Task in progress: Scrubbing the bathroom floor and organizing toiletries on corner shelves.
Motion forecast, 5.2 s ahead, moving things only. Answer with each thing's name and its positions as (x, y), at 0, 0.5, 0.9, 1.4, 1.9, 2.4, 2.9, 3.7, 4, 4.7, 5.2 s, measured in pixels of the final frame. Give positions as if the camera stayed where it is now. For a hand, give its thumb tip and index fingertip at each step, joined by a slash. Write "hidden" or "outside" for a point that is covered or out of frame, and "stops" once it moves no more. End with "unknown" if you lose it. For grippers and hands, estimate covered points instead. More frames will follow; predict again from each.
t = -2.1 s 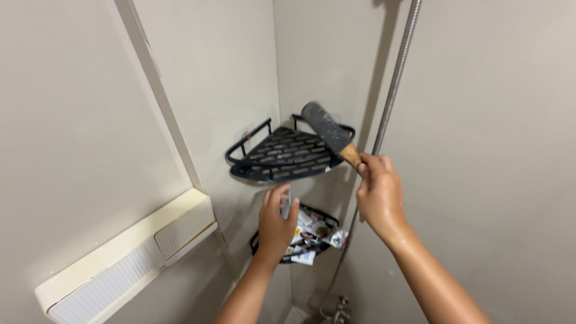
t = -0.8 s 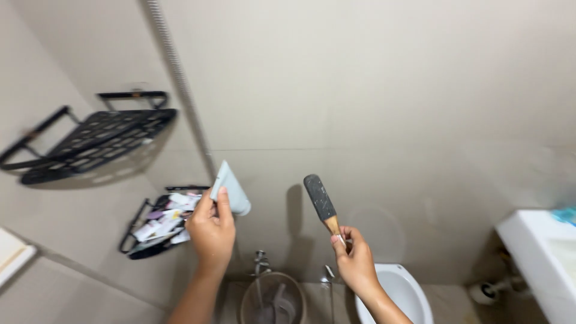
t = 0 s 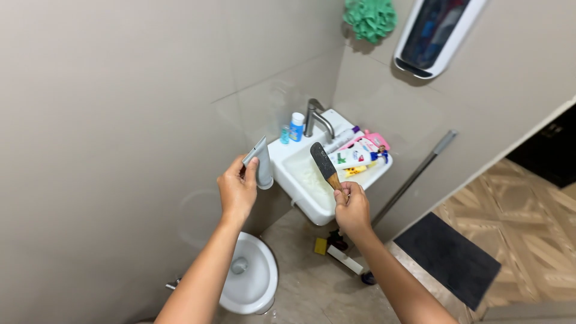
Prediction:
foot file with wooden handle: (329, 173) (345, 170) (335, 167) (334, 174) (321, 168) (315, 157) hidden hidden hidden hidden hidden
grey squeeze tube: (261, 163) (273, 151) (273, 145) (266, 146) (259, 134) (259, 134) hidden hidden hidden hidden hidden
left hand: (255, 158)/(253, 158) (268, 147)/(267, 146) (270, 143)/(267, 139) (269, 151)/(257, 146) (275, 156)/(257, 151) (218, 176)/(206, 176) outside outside outside outside outside
right hand: (338, 192)/(343, 188) (355, 184)/(360, 181) (346, 180)/(349, 179) (346, 183)/(347, 183) (334, 179)/(334, 175) (255, 169)/(252, 166) (49, 249)/(47, 243) outside outside outside outside

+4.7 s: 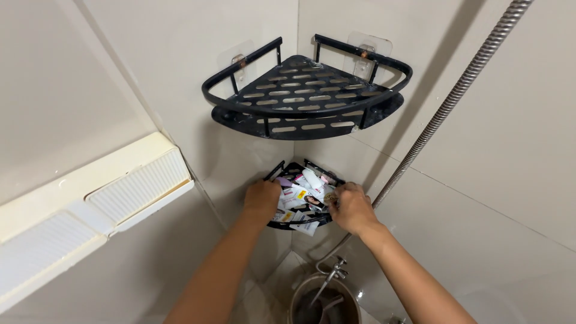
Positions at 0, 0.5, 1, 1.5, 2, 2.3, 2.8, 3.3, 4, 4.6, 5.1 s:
bunch of sachets: (301, 196) (297, 198) (300, 197) (294, 196) (296, 190) (294, 187) (272, 178) (257, 191) (271, 191) (265, 191) (228, 185)
left hand: (271, 197)/(274, 190) (286, 189)/(293, 170) (291, 184)/(283, 170) (283, 185)/(281, 176) (296, 178)/(299, 177) (301, 180)/(299, 176) (279, 163)/(281, 159) (268, 176)/(265, 172) (277, 170)/(280, 166) (271, 169)/(273, 168) (235, 164)/(234, 162)
right hand: (330, 206)/(334, 192) (321, 207)/(320, 194) (337, 212)/(336, 190) (321, 209)/(321, 198) (310, 188)/(313, 179) (314, 195)/(316, 188) (323, 198)/(321, 193) (306, 195)/(321, 183) (298, 185)/(298, 172) (294, 200)/(301, 186) (300, 180)/(298, 175)

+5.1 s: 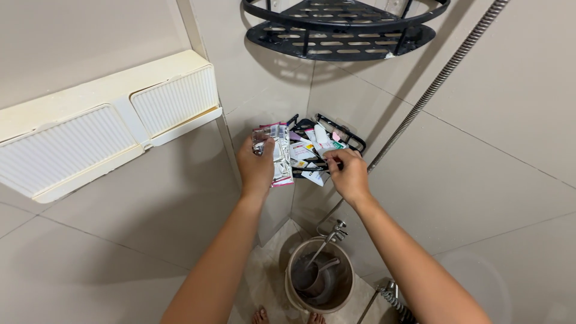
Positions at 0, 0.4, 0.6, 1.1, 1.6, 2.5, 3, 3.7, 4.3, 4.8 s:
bunch of sachets: (276, 155) (280, 165) (280, 174) (291, 170) (300, 167) (300, 165) (304, 170) (324, 166) (318, 156) (330, 165)
left hand: (272, 140)/(270, 138) (272, 151)/(269, 148) (272, 162)/(268, 158) (290, 163)/(283, 159) (294, 154)/(291, 155) (292, 151)/(293, 150) (297, 156)/(297, 152) (319, 149)/(321, 150) (312, 141)/(314, 138) (319, 144)/(330, 142)
right hand: (330, 160)/(328, 155) (307, 173)/(308, 163) (296, 177)/(299, 167) (309, 159)/(307, 161) (331, 190)/(343, 183) (334, 189)/(336, 192) (331, 189)/(334, 191) (339, 178)/(339, 178) (371, 184)/(369, 188) (353, 160)/(354, 164)

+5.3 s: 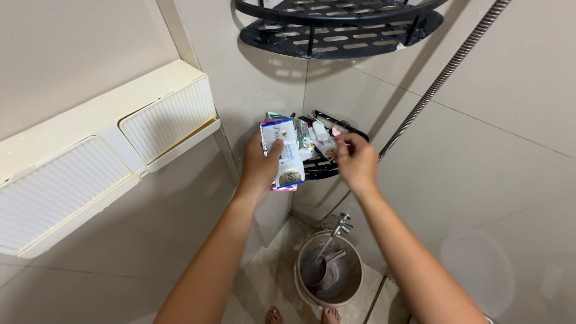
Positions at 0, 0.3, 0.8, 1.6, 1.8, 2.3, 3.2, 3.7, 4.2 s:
bunch of sachets: (285, 153) (278, 162) (283, 164) (318, 173) (320, 172) (321, 168) (303, 169) stops
left hand: (280, 141)/(279, 132) (270, 153)/(267, 146) (279, 155)/(275, 149) (308, 163)/(309, 157) (309, 161)/(312, 155) (319, 164)/(314, 154) (303, 167)/(296, 158) stops
right hand: (339, 141)/(338, 139) (327, 156)/(335, 146) (331, 150)/(333, 147) (375, 142)/(368, 141) (364, 149)/(357, 148) (335, 172)/(338, 171) (334, 182)/(325, 153) (339, 177)/(327, 164) (349, 164)/(329, 148)

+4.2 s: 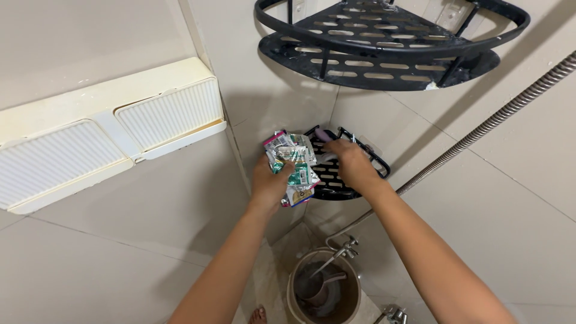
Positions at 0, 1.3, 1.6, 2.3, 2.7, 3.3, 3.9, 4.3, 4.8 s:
bunch of sachets: (292, 167) (480, 315) outside outside outside outside outside outside outside
white, gold and pink sachet: (327, 158) outside outside outside outside outside outside outside outside
small purple and white brush: (324, 137) outside outside outside outside outside outside outside outside
left hand: (292, 163)/(288, 155) (466, 301)/(467, 282) outside outside outside outside outside outside outside
right hand: (344, 165)/(326, 146) outside outside outside outside outside outside outside outside

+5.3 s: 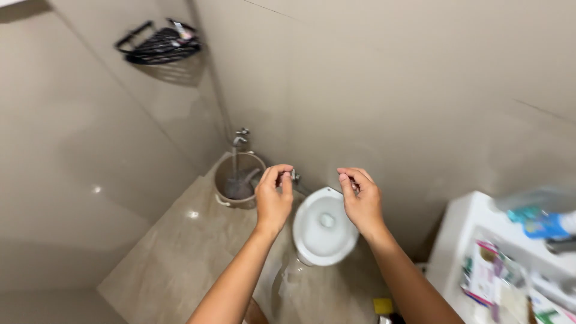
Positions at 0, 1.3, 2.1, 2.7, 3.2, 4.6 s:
small wrapper scraps: (183, 32) (183, 32) (219, 62) (201, 59) (197, 57) (194, 55)
left hand: (286, 174)/(289, 169) (200, 60)/(197, 58) (227, 70)/(225, 66) (216, 72)/(218, 71) (214, 72)/(216, 70) (215, 68)/(217, 66)
right hand: (342, 175)/(339, 170) (223, 68)/(223, 63) (231, 69)/(231, 63) (227, 84)/(224, 80) (229, 82)/(222, 74) (238, 76)/(234, 68)

